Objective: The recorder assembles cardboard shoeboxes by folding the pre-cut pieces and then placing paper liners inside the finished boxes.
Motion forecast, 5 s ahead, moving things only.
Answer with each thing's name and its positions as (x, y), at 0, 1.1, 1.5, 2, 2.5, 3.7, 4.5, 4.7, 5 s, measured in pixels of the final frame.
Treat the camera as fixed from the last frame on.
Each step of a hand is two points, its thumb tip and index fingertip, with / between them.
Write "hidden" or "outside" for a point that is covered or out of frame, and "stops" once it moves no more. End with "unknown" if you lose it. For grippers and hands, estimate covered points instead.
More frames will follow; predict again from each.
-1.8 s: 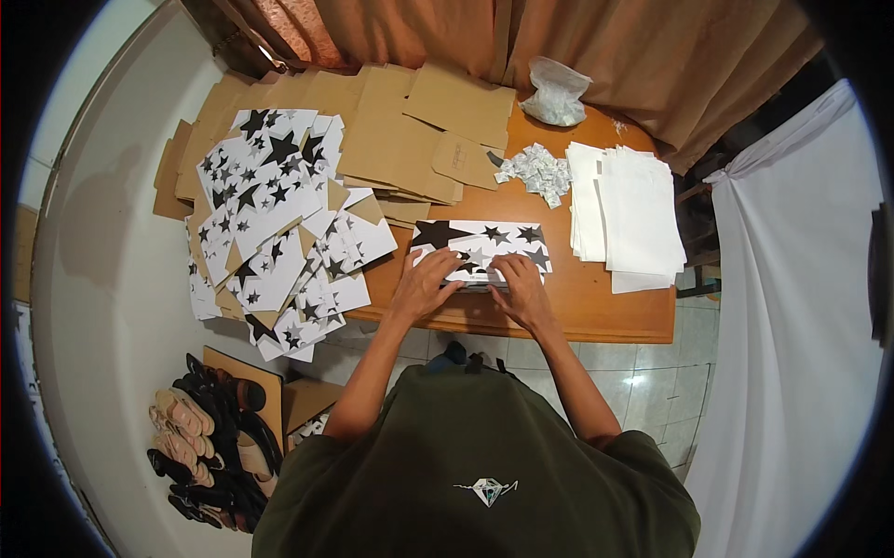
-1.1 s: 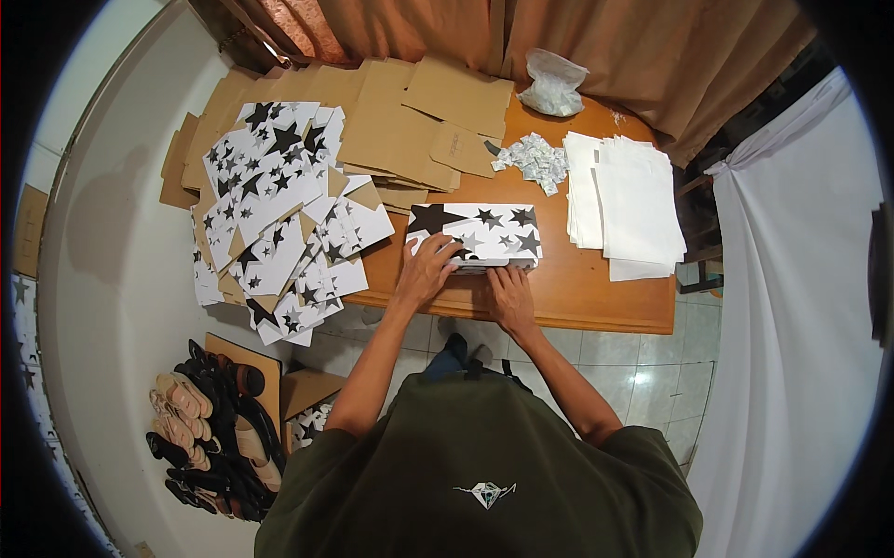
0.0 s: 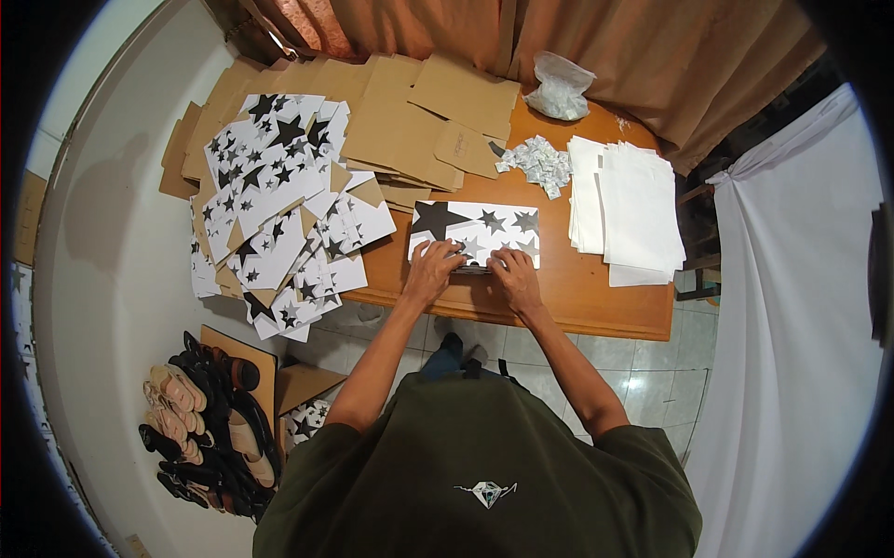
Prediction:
star-patterned closed shoebox: (475, 234) (475, 235) (474, 237) (475, 237) (474, 236) (495, 172) (527, 157) (502, 166) (462, 202)
left hand: (445, 267)/(462, 259) (465, 271)/(465, 262) (465, 276)/(467, 264) (462, 273)/(467, 264) (461, 273)/(465, 263) (476, 226)/(422, 212) (503, 185)/(480, 176) (478, 204)/(444, 201) (514, 290)/(398, 276)
right hand: (495, 286)/(490, 262) (482, 279)/(478, 264) (481, 281)/(476, 269) (485, 278)/(478, 265) (482, 280)/(478, 264) (527, 226)/(556, 196) (575, 223)/(596, 155) (558, 222)/(565, 163) (521, 238)/(513, 174)

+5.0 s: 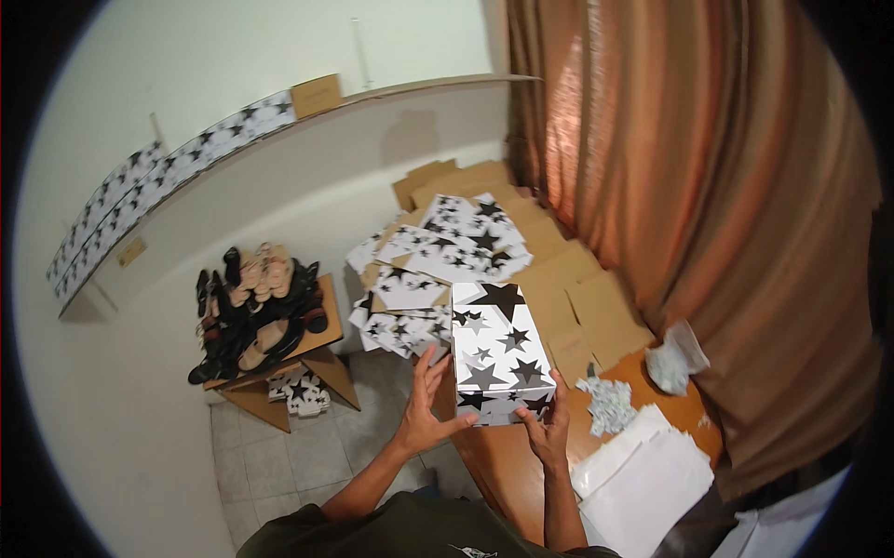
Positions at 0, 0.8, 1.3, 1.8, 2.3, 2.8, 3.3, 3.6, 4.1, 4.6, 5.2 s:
star-patterned closed shoebox: (500, 352) (242, 319) (163, 203) (146, 125) (163, 128) (177, 134) (187, 131) (181, 134) (169, 131) stops
left hand: (471, 414)/(432, 347) (211, 382)/(174, 341) (104, 265)/(73, 238) (97, 177)/(90, 162) (122, 167)/(116, 153) (134, 171)/(128, 158) (147, 175)/(145, 161) (145, 178)/(140, 165) (180, 276)/(184, 258) (270, 321)/(284, 314) (342, 318)/(352, 311)
right hand: (517, 408)/(551, 370) (240, 364)/(235, 303) (128, 244)/(128, 189) (120, 158)/(116, 134) (138, 154)/(138, 132) (149, 159)/(151, 139) (159, 163)/(159, 151) (159, 172)/(156, 153) (203, 263)/(217, 234) (308, 350)/(335, 338) (399, 352)/(427, 340)

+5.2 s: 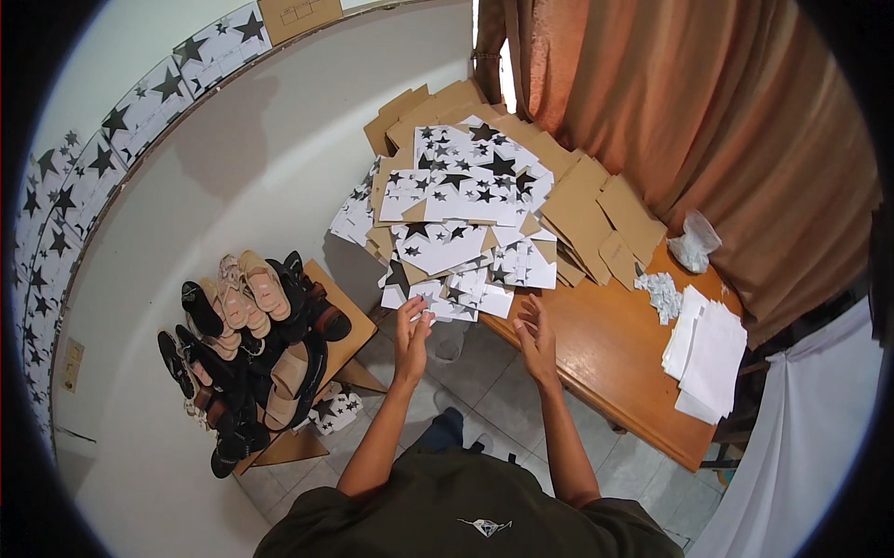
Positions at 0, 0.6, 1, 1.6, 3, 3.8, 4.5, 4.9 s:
star-patterned fold-up shoebox with brown interior: (454, 188) (454, 188) (462, 195) (463, 180) (618, 244) (663, 356) (647, 334) (639, 339)
left hand: (422, 313)/(418, 298) (440, 236)/(433, 230) (462, 240)/(458, 218) (466, 225)/(469, 198) (619, 236)/(620, 233) (649, 325)/(650, 318) (627, 317)/(632, 298) (633, 338)/(627, 310)
right hand: (515, 322)/(531, 295) (499, 242)/(513, 226) (504, 234)/(516, 219) (512, 204)/(513, 202) (588, 309)/(636, 281) (667, 370)/(687, 369) (648, 346)/(669, 345) (638, 349)/(660, 348)

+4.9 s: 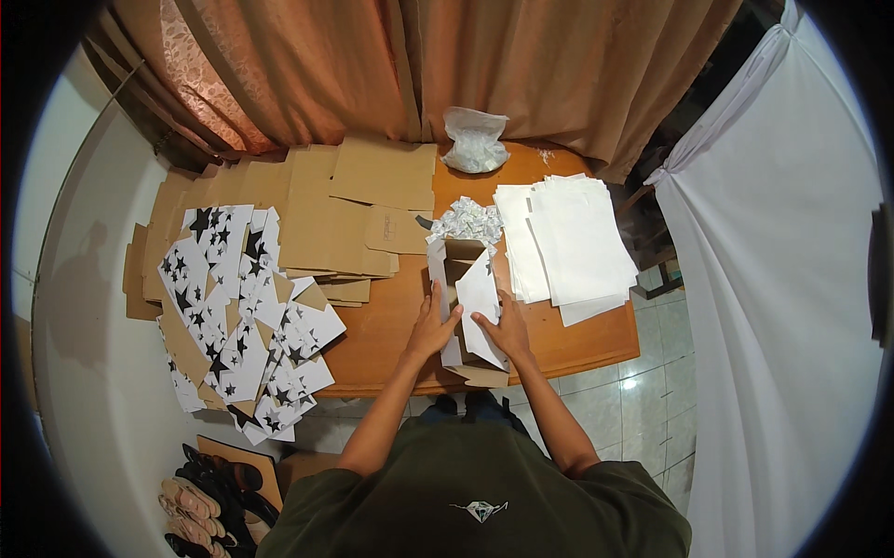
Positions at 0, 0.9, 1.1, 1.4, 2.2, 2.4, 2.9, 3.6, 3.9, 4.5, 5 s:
star-patterned fold-up shoebox with brown interior: (467, 307) (451, 300) (448, 305) stops
left hand: (460, 311)/(435, 282) (449, 314)/(429, 272) (449, 324)/(427, 284) (455, 327)/(429, 289) (454, 330)/(429, 293) (455, 328)/(431, 291) (450, 312)/(429, 287) (447, 311)/(429, 286) (448, 307)/(428, 288) (440, 335)/(451, 317) (445, 333)/(453, 321)
right hand: (474, 316)/(502, 289) (460, 259)/(467, 222) (456, 258)/(461, 231) (456, 303)/(465, 270) (460, 294)/(473, 266) (456, 242)/(451, 216) (459, 266)/(440, 265) (463, 281)/(443, 275) (465, 295)/(448, 274) (465, 339)/(458, 319) (467, 337)/(468, 332)

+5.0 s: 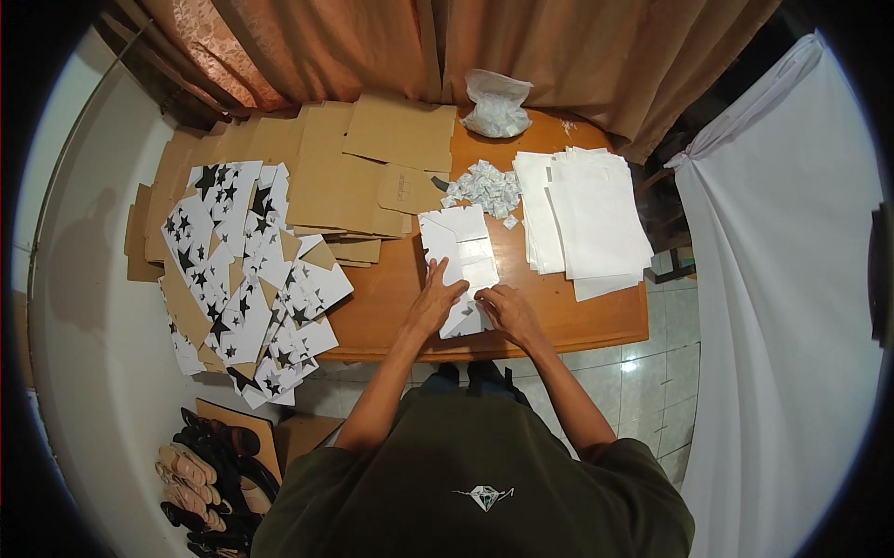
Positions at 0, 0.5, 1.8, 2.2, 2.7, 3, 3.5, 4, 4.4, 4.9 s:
star-patterned fold-up shoebox with brown interior: (460, 272) (458, 271) (465, 266) (472, 242) (462, 204) (457, 181) (470, 218) (468, 256) stops
left hand: (456, 298)/(465, 287) (457, 304)/(466, 290) (462, 302)/(461, 270) (479, 259)/(438, 237) (425, 235)/(428, 221) (426, 234)/(416, 213) (412, 254)/(386, 222) (426, 307)/(403, 269) (420, 300)/(408, 274) (415, 300)/(407, 275)
right hand: (480, 304)/(481, 299) (479, 296)/(485, 293) (474, 288)/(502, 259) (480, 279)/(489, 247) (493, 268)/(532, 242) (536, 228)/(519, 229) (531, 264)/(547, 237) (515, 303)/(533, 277) (511, 304)/(530, 275) (509, 305)/(525, 277)

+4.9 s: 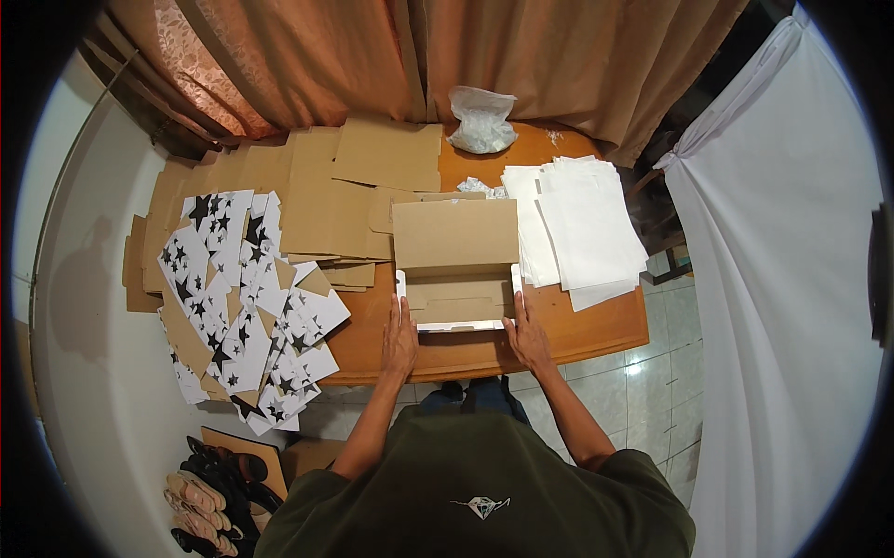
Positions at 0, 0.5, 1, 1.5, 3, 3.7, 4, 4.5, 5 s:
white paper liner sheet: (592, 225) (592, 225) (592, 225) (592, 225) (596, 192) (596, 229) (548, 248) (467, 277) (462, 279)
left hand: (412, 320)/(403, 295) (428, 305)/(411, 280) (541, 278)/(532, 259) (559, 263)/(540, 250) (550, 232)/(531, 223) (540, 202)/(528, 196) (485, 232)/(478, 224) (391, 297)/(371, 279) (396, 283)/(390, 272)
right hand: (506, 318)/(521, 289) (512, 314)/(534, 284) (586, 288)/(601, 273) (609, 261)/(613, 251) (620, 214)/(618, 210) (646, 225)/(647, 210) (606, 239)/(602, 221) (539, 259)/(538, 257) (528, 267)/(533, 264)

